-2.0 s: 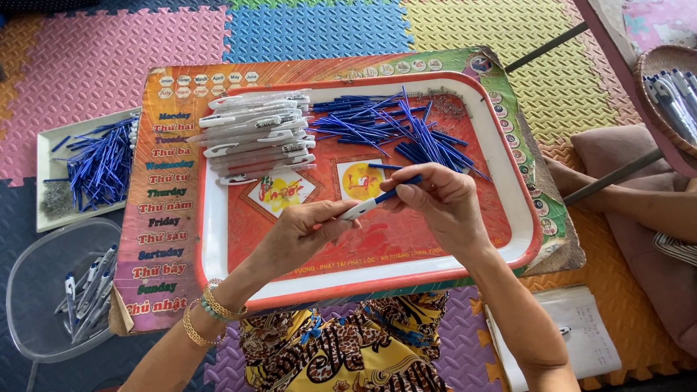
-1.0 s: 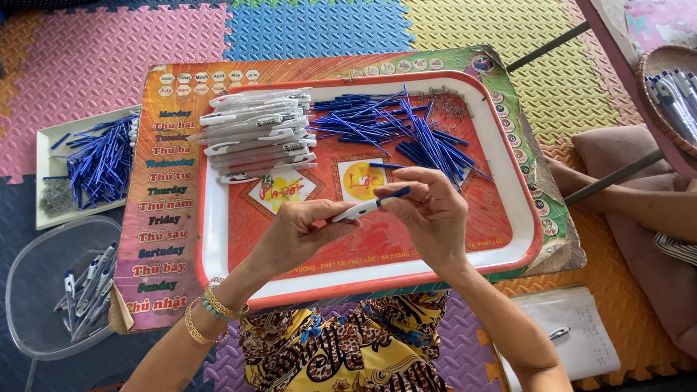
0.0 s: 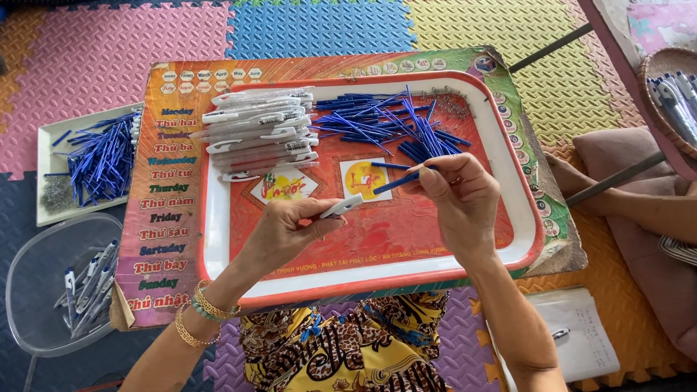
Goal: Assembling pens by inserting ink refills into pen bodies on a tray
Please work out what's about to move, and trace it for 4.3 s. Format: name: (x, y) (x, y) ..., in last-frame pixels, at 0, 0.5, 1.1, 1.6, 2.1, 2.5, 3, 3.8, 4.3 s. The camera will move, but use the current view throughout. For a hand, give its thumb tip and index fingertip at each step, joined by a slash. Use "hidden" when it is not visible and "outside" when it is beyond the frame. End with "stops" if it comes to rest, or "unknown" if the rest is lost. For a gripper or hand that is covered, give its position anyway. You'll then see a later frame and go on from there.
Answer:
white and clear pen barrel: (333, 211) (332, 210) (339, 212) (343, 216) (344, 214) (348, 213) (353, 216) (360, 216) (357, 221)
dark blue pen plunger tube: (397, 183) (382, 189) (387, 191) (387, 197) (388, 195) (378, 201) (385, 205) (394, 201) (396, 204)
left hand: (336, 225)/(341, 203) (335, 224)/(339, 203) (340, 226)/(346, 207) (343, 229)/(350, 211) (345, 228)/(353, 210) (350, 227)/(358, 207) (353, 229)/(361, 210) (358, 226)/(367, 205) (356, 232)/(369, 209)
right hand: (424, 172)/(427, 166) (406, 178)/(414, 177) (399, 186)/(393, 173) (388, 193)/(389, 183) (389, 193)/(398, 181) (380, 212)/(375, 187) (383, 207)/(381, 197) (404, 194)/(407, 195) (409, 193)/(412, 192)

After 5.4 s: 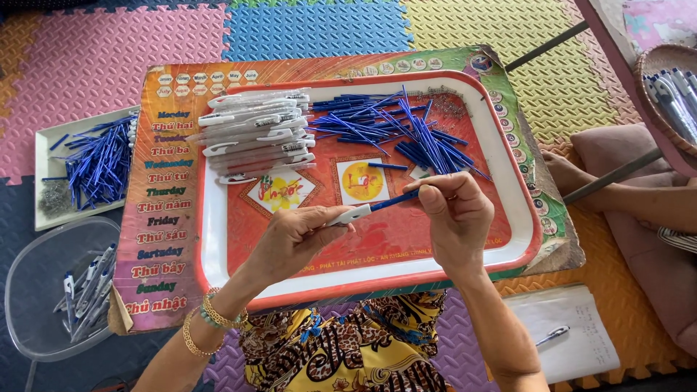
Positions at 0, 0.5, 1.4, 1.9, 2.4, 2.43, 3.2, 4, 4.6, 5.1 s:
dark blue pen plunger tube: (395, 200) (391, 203) (382, 205) (379, 204) (365, 196) (364, 195) (363, 194) (384, 202) stops
left hand: (344, 231)/(353, 212) (347, 229)/(357, 208) (347, 229)/(357, 207) (346, 228)/(355, 205) (338, 221)/(351, 204) (338, 221)/(350, 202) (334, 218)/(353, 209) (349, 240)/(363, 214) (350, 236)/(363, 210) (349, 224)/(370, 214)
right hand: (426, 185)/(425, 184) (408, 191)/(411, 187) (395, 198)/(403, 194) (382, 214)/(382, 201) (392, 205)/(377, 187) (395, 202)/(380, 182) (381, 199)/(366, 180) (388, 196)/(381, 196) (385, 196)/(381, 190) (388, 209)/(380, 196)

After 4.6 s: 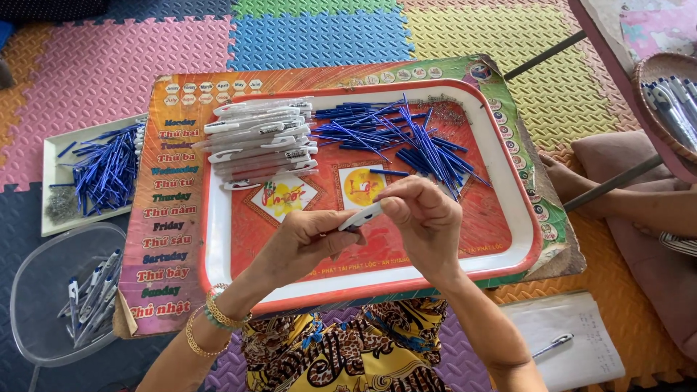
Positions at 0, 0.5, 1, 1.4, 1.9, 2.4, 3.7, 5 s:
white and clear pen barrel: (354, 222) (358, 226) (342, 231) (355, 253) (361, 260) (357, 247) (344, 249) (340, 242)
dark blue pen plunger tube: (384, 208) (383, 210) (371, 215) (379, 233) (393, 259) hidden (410, 225) (390, 224)
left hand: (351, 240)/(364, 214) (350, 228)/(371, 218) (343, 250)/(357, 229) (352, 263)/(371, 247) (357, 268)/(374, 257) (353, 256)/(370, 242) (354, 255)/(371, 236) (355, 252)/(365, 228)
right hand: (385, 200)/(381, 194) (387, 213)/(380, 200) (406, 212)/(403, 195) (384, 249)/(382, 239) (389, 268)/(391, 255) (389, 246)/(393, 256) (418, 221)/(414, 212) (394, 224)/(387, 215)

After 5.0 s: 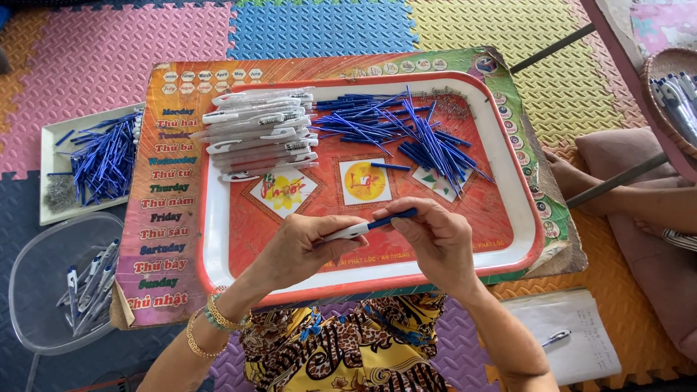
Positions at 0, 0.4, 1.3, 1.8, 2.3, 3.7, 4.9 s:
white and clear pen barrel: (340, 235) (343, 234) (345, 218) (345, 217) (336, 208) (330, 217) (325, 233)
dark blue pen plunger tube: (392, 218) (390, 221) (385, 197) (381, 197) (353, 191) (340, 196) hidden
left hand: (355, 245)/(366, 221) (357, 244)/(366, 225) (357, 231)/(364, 220) (357, 228)/(364, 218) (332, 218)/(347, 203) (333, 229)/(345, 210) (330, 210)/(346, 232)
right hand: (396, 218)/(389, 208) (385, 222)/(379, 211) (381, 203)/(389, 181) (382, 208)/(382, 187) (410, 210)/(391, 184) (350, 209)/(340, 184) (366, 205)/(350, 186)

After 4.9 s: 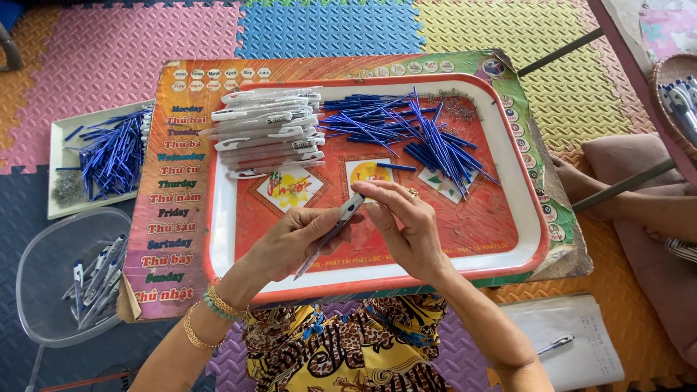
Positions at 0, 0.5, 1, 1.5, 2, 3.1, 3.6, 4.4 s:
white and clear pen barrel: (331, 232) (328, 228) (301, 212) (76, 205) hidden hidden hidden hidden
dark blue pen plunger tube: hidden (357, 190) (294, 196) hidden hidden hidden hidden hidden
thin blue ink refill: hidden hidden (370, 148) (362, 140) (478, 96) (444, 116) (389, 209) (380, 242)
left hand: (337, 209)/(351, 231) (331, 209)/(346, 224) (311, 221)/(317, 217) (84, 219)/(77, 206) (97, 223)/(64, 202) (50, 302)/(49, 298) (148, 279)/(121, 261) (169, 292)/(141, 265)
right hand: (373, 204)/(357, 185) (383, 197)/(365, 174) (412, 167)/(401, 157) (381, 160)/(382, 150) (473, 120)/(472, 116) (455, 129)/(462, 125) (414, 217)/(412, 211) (393, 248)/(395, 240)

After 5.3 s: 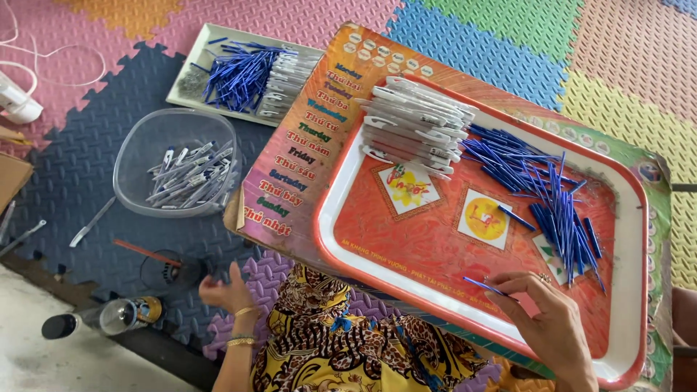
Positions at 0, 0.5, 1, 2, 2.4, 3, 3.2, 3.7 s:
thin blue ink refill: (490, 289) (479, 288) (451, 264) (478, 258) (486, 254) (518, 239) (535, 237) (560, 236)
drinking glass with red straw: (170, 272) (170, 272) (144, 263) (270, 342) (276, 317) (279, 318) (276, 318) (268, 323)
left hand: (229, 263)/(206, 276) (189, 256)/(123, 288) (165, 257)/(99, 260) (163, 384)/(233, 328) (227, 340)/(221, 291) (209, 332)/(215, 300) (201, 333)/(208, 304) (204, 344)/(192, 307)
right hand: (492, 298)/(496, 295) (482, 298)/(486, 295) (455, 272)/(457, 272) (473, 269)/(475, 263) (478, 269)/(485, 265) (496, 259)/(491, 257) (509, 256)/(512, 256) (562, 214)/(559, 218)

